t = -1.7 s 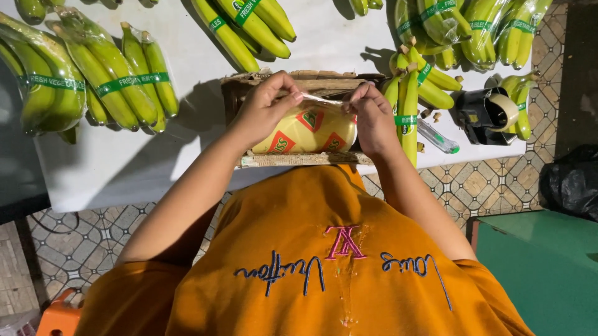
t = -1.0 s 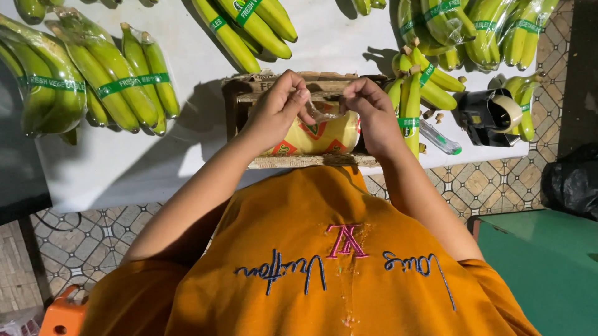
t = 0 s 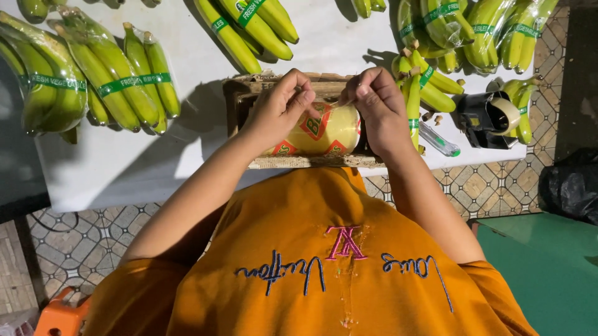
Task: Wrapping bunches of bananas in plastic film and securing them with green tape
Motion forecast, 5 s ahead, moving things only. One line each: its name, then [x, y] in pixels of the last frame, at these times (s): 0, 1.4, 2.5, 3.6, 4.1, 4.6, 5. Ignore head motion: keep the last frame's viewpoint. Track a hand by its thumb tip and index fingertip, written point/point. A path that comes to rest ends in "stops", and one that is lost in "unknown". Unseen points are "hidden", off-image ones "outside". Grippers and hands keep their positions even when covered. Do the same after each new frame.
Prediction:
pair of green bananas with green tape band: [411, 117] [430, 123] [333, 90] [341, 103] [344, 113] [356, 115] [342, 95]
left hand: [311, 94]/[310, 97] [351, 13]/[363, 31] [345, 128]/[370, 121] [311, 108]/[291, 71] [321, 122]/[316, 109] [326, 142]/[323, 109] [313, 113]/[294, 78]
right hand: [359, 87]/[359, 90] [452, 121]/[428, 91] [364, 122]/[348, 83] [373, 82]/[377, 84] [353, 137]/[353, 108] [352, 146]/[367, 95] [350, 130]/[373, 93]

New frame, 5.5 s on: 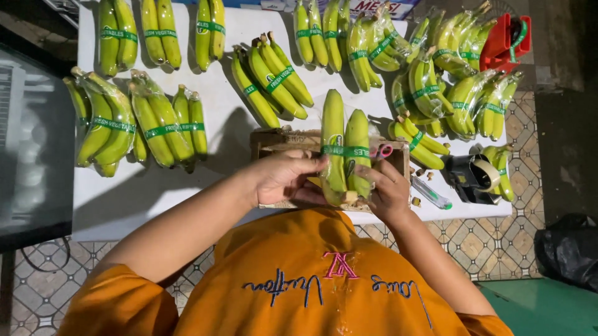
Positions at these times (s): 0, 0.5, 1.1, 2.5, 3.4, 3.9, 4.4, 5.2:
pair of green bananas with green tape band: [344, 149] [335, 149] [328, 152] [312, 160] [315, 167] [328, 158] [332, 168] [318, 173]
scissors with pink and blue handles: [380, 155] [380, 155] [380, 155] [380, 155] [392, 159] [403, 169] [372, 159] [317, 159]
left hand: [330, 160]/[324, 161] [329, 172]/[321, 153] [313, 163]/[302, 142] [308, 117]/[319, 162] [337, 148]/[318, 167] [346, 135]/[331, 156] [350, 142]/[333, 164] [329, 148]/[318, 170]
right hand: [353, 196]/[358, 170] [360, 178]/[360, 164] [333, 175]/[344, 167] [324, 160]/[328, 138] [393, 165]/[388, 161] [413, 191]/[400, 156] [380, 169]/[367, 150] [318, 164]/[316, 154]

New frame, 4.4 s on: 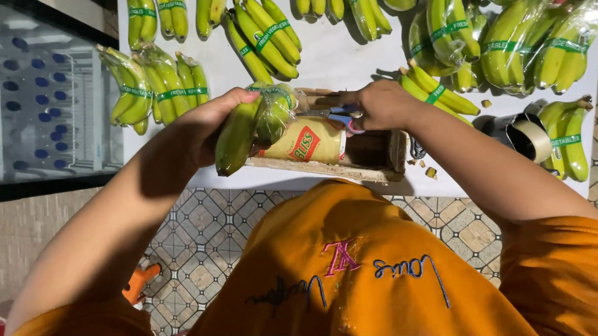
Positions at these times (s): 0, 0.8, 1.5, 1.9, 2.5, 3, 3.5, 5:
pair of green bananas with green tape band: [254, 121] [231, 126] [240, 116] [244, 129] [228, 107] [212, 114] [196, 115] [201, 125]
scissors with pink and blue handles: [335, 116] [289, 118] [389, 114] [380, 136] [386, 127] stops
left hand: [262, 92]/[266, 118] [232, 99]/[242, 124] [247, 153]/[238, 121] [251, 156]/[253, 125] [239, 127]/[229, 106] [211, 131]/[212, 106] [217, 150]/[195, 111] [209, 144]/[205, 102]
right hand: [354, 128]/[344, 107] [298, 124]/[300, 113] [398, 129]/[398, 128] [388, 130]/[391, 132] [234, 171]/[250, 134] [249, 147]/[260, 145] [226, 152]/[232, 112] [243, 115]/[242, 126]

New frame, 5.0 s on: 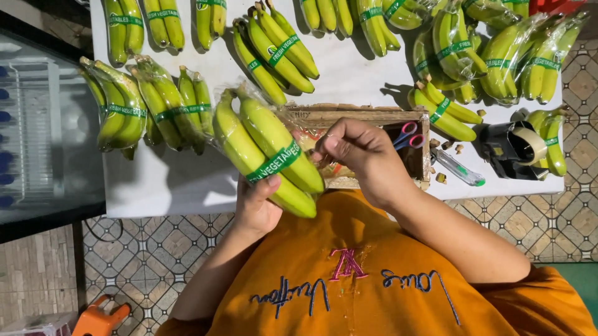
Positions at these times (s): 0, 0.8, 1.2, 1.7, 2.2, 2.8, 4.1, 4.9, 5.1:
pair of green bananas with green tape band: [268, 151] [277, 154] [284, 145] [365, 119] [370, 123] [439, 161] [412, 150] [406, 135] [411, 131]
left hand: [282, 171]/[268, 125] [291, 207]/[278, 145] [304, 191]/[285, 133] [301, 135]/[302, 112] [339, 126]/[331, 122] [372, 189]/[365, 185] [390, 179]/[377, 156] [379, 161]/[375, 158] [369, 182]/[360, 184]
right hand: [325, 139]/[323, 151] [317, 128]/[314, 136] [326, 139]/[322, 133] [392, 134]/[347, 125] [388, 144]/[364, 114] [445, 168]/[408, 155] [433, 174]/[395, 126] [411, 161]/[393, 124] [429, 154]/[413, 112]

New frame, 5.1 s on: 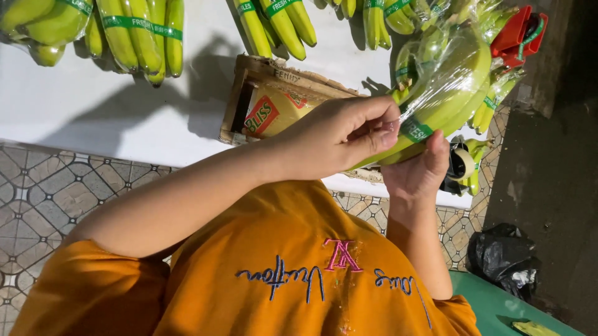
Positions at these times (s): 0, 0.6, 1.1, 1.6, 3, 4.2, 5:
pair of green bananas with green tape band: [437, 105] [452, 106] [456, 111] [447, 111] [443, 118] [448, 131] [443, 134]
left hand: [397, 140]/[386, 141] [354, 152]/[382, 146] [343, 147]/[374, 150] [378, 202]/[378, 160] [358, 164]/[359, 164] [388, 122]/[380, 129] [374, 120]/[370, 122]
right hand: [437, 134]/[423, 95] [467, 130]/[440, 91] [478, 134]/[443, 101] [466, 135]/[431, 101] [465, 135]/[424, 97] [460, 153]/[437, 110] [458, 152]/[427, 118]

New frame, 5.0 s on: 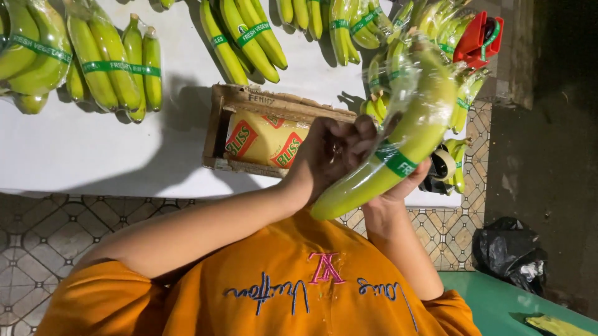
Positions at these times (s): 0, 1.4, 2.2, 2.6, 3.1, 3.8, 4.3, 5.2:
pair of green bananas with green tape band: [406, 140] [368, 128] [344, 124] [318, 92] [298, 103] [299, 93] [301, 88] [286, 90]
left hand: [342, 133]/[340, 136] [327, 78]/[331, 92] [330, 93]/[329, 88] [359, 136]/[319, 77] [314, 141]/[283, 73] [318, 145]/[290, 64] [331, 158]/[280, 73] [308, 137]/[261, 76]
right hand: [422, 156]/[390, 127] [382, 150]/[364, 118] [351, 174]/[347, 134] [328, 131]/[343, 109] [331, 118]/[330, 110] [334, 93]/[331, 101] [321, 102]/[321, 104] [345, 77]/[337, 83]

